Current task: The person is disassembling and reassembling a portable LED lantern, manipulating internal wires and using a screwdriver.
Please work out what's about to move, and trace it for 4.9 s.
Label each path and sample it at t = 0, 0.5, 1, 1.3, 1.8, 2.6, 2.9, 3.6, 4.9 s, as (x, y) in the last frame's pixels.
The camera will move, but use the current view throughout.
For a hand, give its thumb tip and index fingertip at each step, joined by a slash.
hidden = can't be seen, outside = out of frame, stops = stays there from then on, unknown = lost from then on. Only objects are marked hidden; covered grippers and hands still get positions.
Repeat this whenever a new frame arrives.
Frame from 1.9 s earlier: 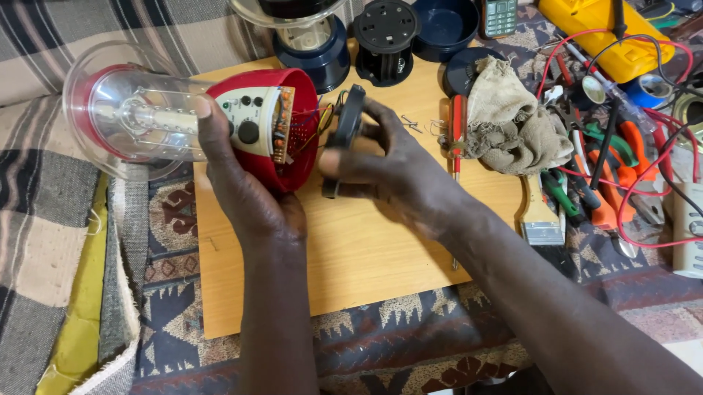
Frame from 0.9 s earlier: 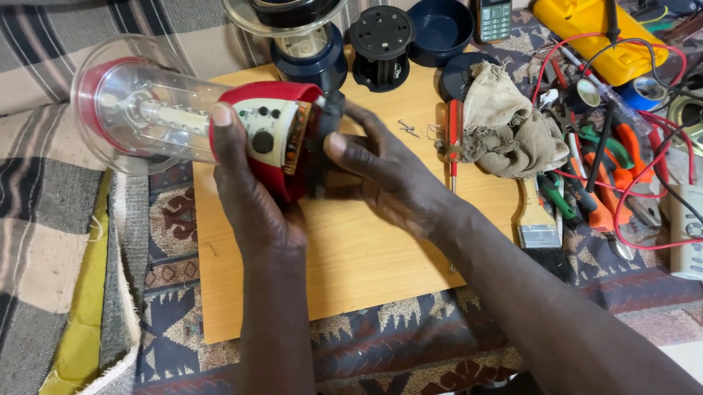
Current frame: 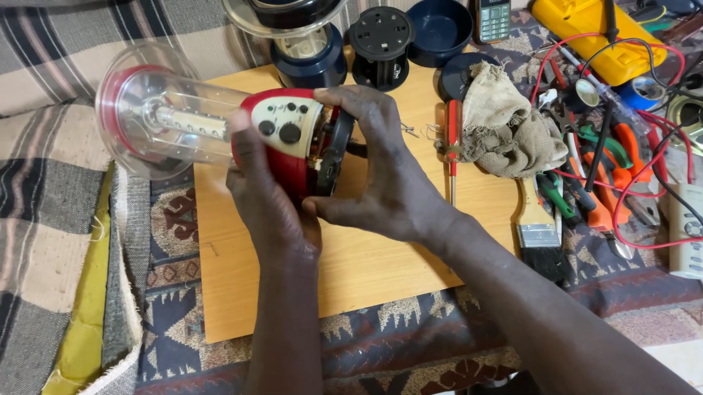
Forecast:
red LED lantern with clear globe: (225, 129) (221, 136) (211, 144) (216, 143) (211, 147) (216, 140) (219, 140) (220, 136) (233, 116)
left hand: (235, 125)/(254, 130) (243, 124)/(270, 102) (233, 121)/(240, 129) (239, 121)/(253, 124) (222, 122)/(257, 132) (228, 118)/(264, 110) (232, 121)/(265, 111) (240, 119)/(273, 107) (256, 118)/(300, 95)
right hand: (311, 204)/(323, 97) (319, 195)/(328, 78) (333, 160)/(333, 85) (324, 183)/(331, 86) (312, 216)/(321, 86) (309, 205)/(335, 74) (310, 207)/(331, 79) (310, 213)/(328, 78) (306, 202)/(329, 84)

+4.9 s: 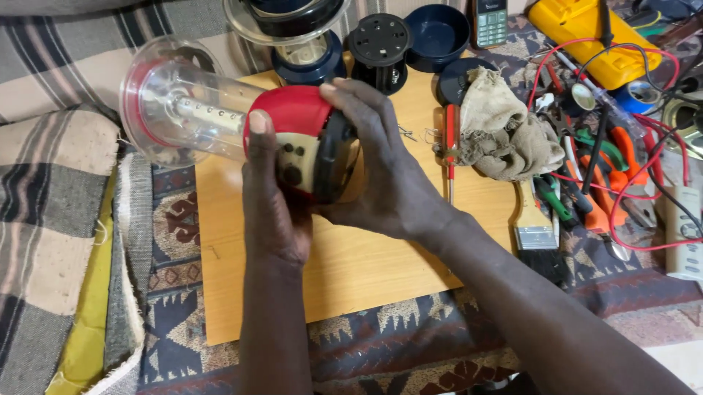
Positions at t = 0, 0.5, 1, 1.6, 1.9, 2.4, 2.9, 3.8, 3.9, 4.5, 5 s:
red LED lantern with clear globe: (236, 123) (227, 117) (224, 115) (199, 108) (192, 107) (190, 98) (191, 102) (194, 106) (191, 103) (203, 100) (210, 98)
black round lantern base cover: (335, 154) (336, 149) (336, 143) (328, 141) (329, 142) (345, 136) (343, 149) (335, 148) (336, 147) stops
left hand: (258, 125)/(301, 102) (273, 127)/(289, 116) (272, 129)/(262, 115) (243, 132)/(266, 102) (236, 133)/(261, 110) (244, 132)/(257, 95) (242, 130)/(260, 99) (240, 130)/(266, 95) (239, 127)/(267, 92) (259, 126)/(258, 92) (274, 128)/(242, 94)
right hand: (307, 206)/(330, 92) (310, 207)/(338, 83) (311, 206)/(339, 76) (301, 203)/(350, 75) (301, 212)/(341, 81) (315, 192)/(347, 86) (321, 206)/(341, 89) (329, 165)/(334, 81) (331, 171)/(346, 88) (340, 135)/(346, 82) (351, 130)/(355, 72)

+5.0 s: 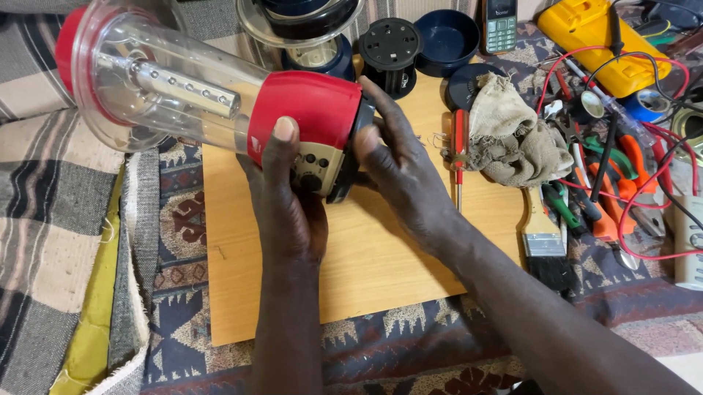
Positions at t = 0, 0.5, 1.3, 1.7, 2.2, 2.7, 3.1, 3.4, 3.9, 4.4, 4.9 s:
red LED lantern with clear globe: (222, 101) (222, 101) (227, 107) (236, 104) (247, 116) (252, 118) (247, 121) (254, 115) (256, 123) stops
black round lantern base cover: (351, 149) (355, 143) (353, 144) (361, 146) (370, 158) (389, 153) (390, 155) (395, 154) (393, 159) stops
left hand: (286, 132)/(253, 97) (284, 130)/(264, 99) (282, 127)/(258, 101) (293, 126)/(251, 101) (286, 121)/(290, 108) (298, 128)/(264, 117) (313, 115)/(247, 117) (305, 118)/(262, 119) (306, 114)/(253, 123) (311, 116)/(258, 123) (315, 117)/(258, 124)
right hand: (364, 136)/(366, 78) (349, 158)/(362, 80) (345, 155)/(354, 85) (358, 134)/(357, 86) (385, 96)/(335, 111) (398, 93)/(342, 139) (410, 91)/(333, 156) (404, 82)/(355, 122) (403, 87)/(339, 136) (407, 87)/(344, 134) (411, 92)/(352, 121)

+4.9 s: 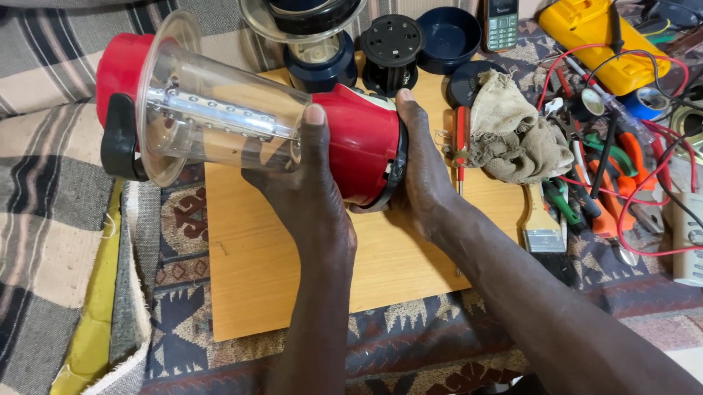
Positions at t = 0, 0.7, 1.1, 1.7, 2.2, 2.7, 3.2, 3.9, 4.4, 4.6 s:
red LED lantern with clear globe: (258, 123) (256, 112) (264, 110) (235, 120) (228, 108) (229, 122) (229, 122) (237, 120) (233, 121) (221, 115)
black round lantern base cover: (397, 160) (399, 157) (385, 133) (357, 136) (364, 136) (365, 133) (369, 125) (373, 125) (362, 132) (368, 134)
left hand: (314, 116)/(256, 123) (309, 117)/(269, 116) (278, 115)/(318, 96) (272, 122)/(301, 100) (273, 136)/(287, 101) (262, 133)/(293, 104) (260, 131)/(291, 102) (272, 129)/(304, 100) (263, 127)/(303, 98) (270, 143)/(300, 108)
right hand: (410, 92)/(351, 120) (398, 89)/(346, 110) (352, 175)/(390, 73) (331, 205)/(363, 64) (355, 177)/(366, 71) (349, 194)/(357, 64) (352, 183)/(365, 63) (358, 181)/(365, 62) (359, 176)/(357, 75) (346, 196)/(356, 69)

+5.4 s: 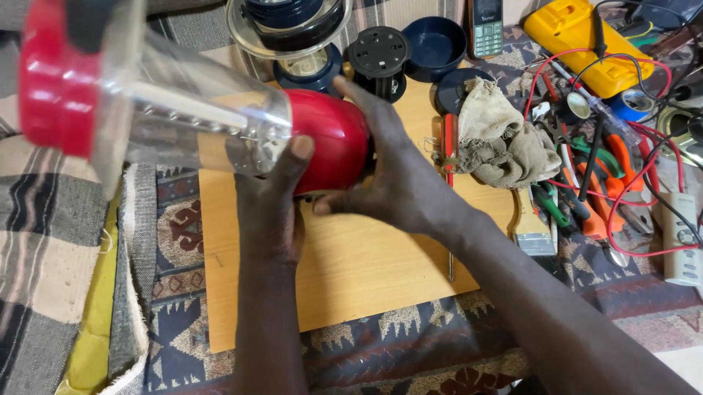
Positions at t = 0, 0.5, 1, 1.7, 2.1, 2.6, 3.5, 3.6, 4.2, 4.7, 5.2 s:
red LED lantern with clear globe: (214, 121) (236, 102) (232, 101) (227, 108) (222, 108) (214, 113) (210, 97) (200, 96) (193, 97) stops
left hand: (305, 144)/(256, 98) (323, 145)/(258, 118) (317, 141)/(224, 139) (302, 140)/(219, 152) (298, 139)/(212, 149) (300, 131)/(212, 158) (288, 140)/(199, 147) (285, 133)/(198, 146) (282, 134)/(180, 157) (357, 153)/(342, 167) (455, 191)/(425, 182)
right hand: (316, 214)/(340, 81) (308, 214)/(336, 103) (310, 213)/(314, 131) (343, 174)/(336, 158) (398, 153)/(389, 164) (320, 206)/(298, 147) (335, 201)/(329, 184) (337, 215)/(325, 192) (340, 224)/(325, 196) (361, 220)/(357, 217) (356, 232)/(352, 224)

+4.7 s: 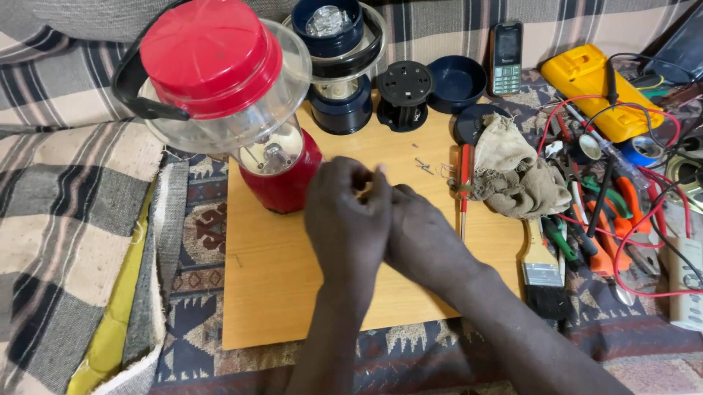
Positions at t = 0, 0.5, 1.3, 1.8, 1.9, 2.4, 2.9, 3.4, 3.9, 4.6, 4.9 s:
red LED lantern with clear globe: (245, 111) (245, 111) (245, 111) (245, 111) (245, 111) (245, 111) (245, 111) (241, 113) (209, 137) (233, 152) (230, 156)
black round lantern base cover: hidden hidden hidden hidden hidden hidden hidden hidden (330, 194) (359, 197) (356, 207)
left hand: (383, 174)/(368, 185) (473, 217)/(445, 206) (435, 201)/(415, 197) (292, 170)/(258, 198) (272, 169)/(233, 194) (259, 208)/(213, 178) (225, 192)/(221, 184) (304, 151)/(232, 142) (309, 144)/(251, 138) (275, 157)/(291, 146) (281, 157)/(266, 140)
right hand: (378, 236)/(375, 233) (373, 248)/(369, 240) (374, 249)/(370, 235) (356, 244)/(349, 217) (356, 246)/(350, 218) (360, 246)/(352, 220) (360, 246)/(353, 219) (360, 244)/(354, 220) (319, 220)/(334, 173) (323, 250)/(345, 141) (323, 252)/(342, 141)

